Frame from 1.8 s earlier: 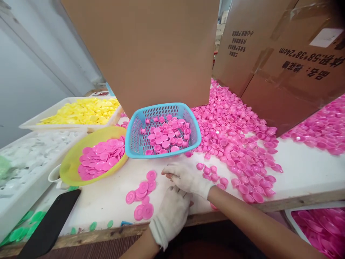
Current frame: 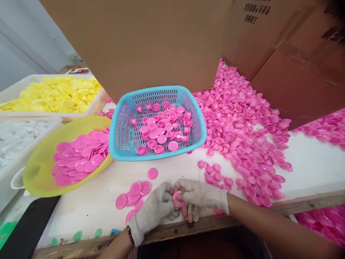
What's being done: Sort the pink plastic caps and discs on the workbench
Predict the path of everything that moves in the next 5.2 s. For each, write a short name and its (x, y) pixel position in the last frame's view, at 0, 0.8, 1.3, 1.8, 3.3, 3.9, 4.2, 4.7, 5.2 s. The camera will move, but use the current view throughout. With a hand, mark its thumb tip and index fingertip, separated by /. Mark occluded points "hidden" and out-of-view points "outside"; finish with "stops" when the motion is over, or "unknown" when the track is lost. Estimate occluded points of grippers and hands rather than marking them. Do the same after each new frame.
pink plastic disc: (153, 173) (153, 173) (154, 176) (175, 194) hidden hidden hidden hidden hidden
pink plastic disc: (146, 188) (146, 188) (146, 188) (146, 188) (146, 188) (162, 185) (179, 190) (178, 189) (175, 194)
pink plastic cap: hidden hidden hidden hidden (184, 180) (147, 195) (163, 197) (182, 198) (177, 202)
right hand: (177, 197)/(176, 197) (181, 169)/(173, 161) (159, 177)/(155, 174) (180, 195)/(177, 195) (193, 170)/(188, 167) (166, 186)/(163, 190) (184, 191)/(182, 193) (181, 192)/(180, 190) (175, 195)/(174, 192)

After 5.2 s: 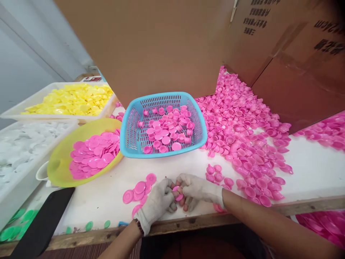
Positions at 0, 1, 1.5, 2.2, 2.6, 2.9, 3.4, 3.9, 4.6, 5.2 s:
pink plastic disc: (151, 179) (151, 179) (155, 174) (172, 200) (172, 198) (173, 197) hidden hidden hidden hidden
pink plastic cap: hidden hidden (170, 199) (172, 203) (173, 206) hidden hidden hidden hidden hidden
pink plastic disc: hidden hidden (147, 187) (147, 187) (147, 187) (147, 187) (147, 187) (146, 181) (176, 191) (175, 193)
left hand: (180, 192)/(176, 191) (202, 202)/(204, 190) (164, 206)/(166, 198) (173, 199)/(170, 199) (171, 202)/(170, 199) (174, 201)/(173, 189) (228, 239)/(222, 207) (167, 218)/(169, 205) (176, 196)/(175, 195) (180, 197)/(173, 193)
right hand: (177, 191)/(177, 188) (182, 171)/(173, 168) (163, 177)/(160, 178) (176, 198)/(171, 196) (177, 199)/(173, 198) (179, 196)/(174, 197) (166, 180)/(157, 181) (153, 185)/(149, 191) (179, 195)/(178, 199) (177, 197)/(175, 197)

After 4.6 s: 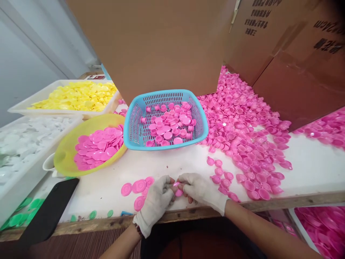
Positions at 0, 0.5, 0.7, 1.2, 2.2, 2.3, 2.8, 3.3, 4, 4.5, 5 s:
pink plastic disc: hidden hidden hidden hidden hidden hidden (139, 187) (170, 189) (171, 192) hidden hidden
pink plastic disc: hidden hidden hidden hidden (149, 183) (149, 183) (149, 183) (149, 183) (149, 183) (149, 183) (166, 187)
left hand: (177, 188)/(176, 188) (180, 189)/(174, 186) (180, 191)/(175, 187) (182, 192)/(174, 187) (220, 204)/(218, 183) (207, 203)/(204, 182) (135, 186)/(139, 183) (172, 188)/(169, 190) (170, 196)/(169, 190) (203, 209)/(201, 189) (159, 192)/(163, 188)
right hand: (180, 188)/(179, 192) (178, 190)/(175, 190) (179, 190)/(176, 190) (177, 194)/(175, 189) (212, 164)/(210, 168) (206, 169)/(205, 173) (169, 179)/(167, 185) (172, 188)/(171, 189) (173, 192)/(171, 191) (165, 167)/(157, 164) unknown

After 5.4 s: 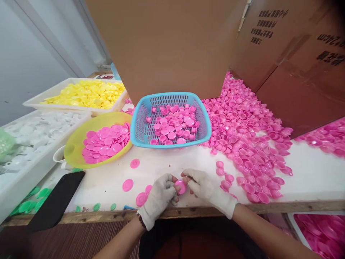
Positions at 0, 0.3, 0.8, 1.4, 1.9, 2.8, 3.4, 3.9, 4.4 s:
pink plastic disc: (135, 163) (135, 163) (135, 163) (135, 163) (135, 164) (186, 172) (188, 181) (188, 181) hidden
left hand: (183, 184)/(178, 184) (183, 186)/(178, 185) (184, 181)/(178, 184) (171, 182)/(170, 178) (136, 168)/(138, 165) (181, 168)/(184, 172) (190, 174)/(186, 177) (189, 181)/(188, 178) (146, 187)/(146, 190)
right hand: (187, 181)/(182, 181) (180, 184)/(179, 184) (181, 185)/(180, 184) (181, 182)/(179, 183) (226, 160)/(219, 159) (192, 173)/(187, 177) (187, 178)/(190, 177) (188, 178)/(187, 180) (198, 154)/(193, 147)

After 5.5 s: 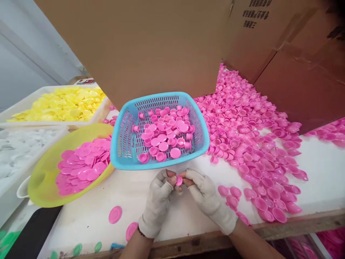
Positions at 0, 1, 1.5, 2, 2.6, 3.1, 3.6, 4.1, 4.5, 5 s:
pink plastic disc: (115, 214) (115, 214) (131, 207) (168, 202) (172, 208) (176, 214) (169, 211) stops
pink plastic disc: (178, 180) (92, 211) (63, 237) stops
handful of pink plastic caps: hidden hidden (219, 160) (203, 187) (200, 211) (200, 211) (200, 211) (200, 211) (200, 211) hidden
pink plastic cap: hidden hidden hidden hidden (197, 227) (195, 232) (204, 225) stops
pink plastic cap: hidden hidden hidden hidden hidden hidden (187, 211) (186, 216) (185, 221) (185, 221)
left hand: (177, 177)/(175, 177) (83, 216)/(86, 208) (133, 209)/(132, 204) (170, 203)/(170, 198) (177, 207)/(182, 202) (180, 217)/(182, 210) (179, 222)/(187, 222) (185, 204)/(192, 198) (180, 199)/(185, 206) (174, 198)/(182, 199)
right hand: (189, 183)/(179, 179) (179, 192)/(174, 190) (223, 154)/(215, 148) (208, 181)/(202, 167) (204, 223)/(201, 225) (202, 235)/(195, 235) (197, 204)/(193, 203) (203, 208)/(192, 202) (198, 204)/(193, 204) (196, 186)/(192, 187)

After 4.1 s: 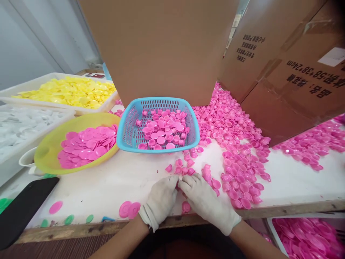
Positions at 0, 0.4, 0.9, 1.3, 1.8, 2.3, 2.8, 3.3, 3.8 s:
pink plastic cap: hidden hidden hidden hidden hidden hidden (175, 164) (170, 165) (161, 175)
pink plastic cap: hidden hidden hidden hidden hidden hidden hidden (182, 175) (183, 182)
left hand: (173, 187)/(179, 183) (170, 181)/(172, 188) (165, 181)/(171, 183) (164, 172)/(166, 168) (158, 169)/(163, 166) (176, 164)/(180, 165) (169, 163)/(173, 165) (168, 166)/(170, 164) (157, 192)/(158, 188)
right hand: (188, 190)/(179, 185) (183, 189)/(179, 189) (184, 175)/(180, 175) (181, 170)/(179, 172) (180, 179)/(178, 178) (182, 177)/(178, 179) (194, 184)/(193, 183) (190, 177)/(185, 181) (190, 176)/(187, 179)

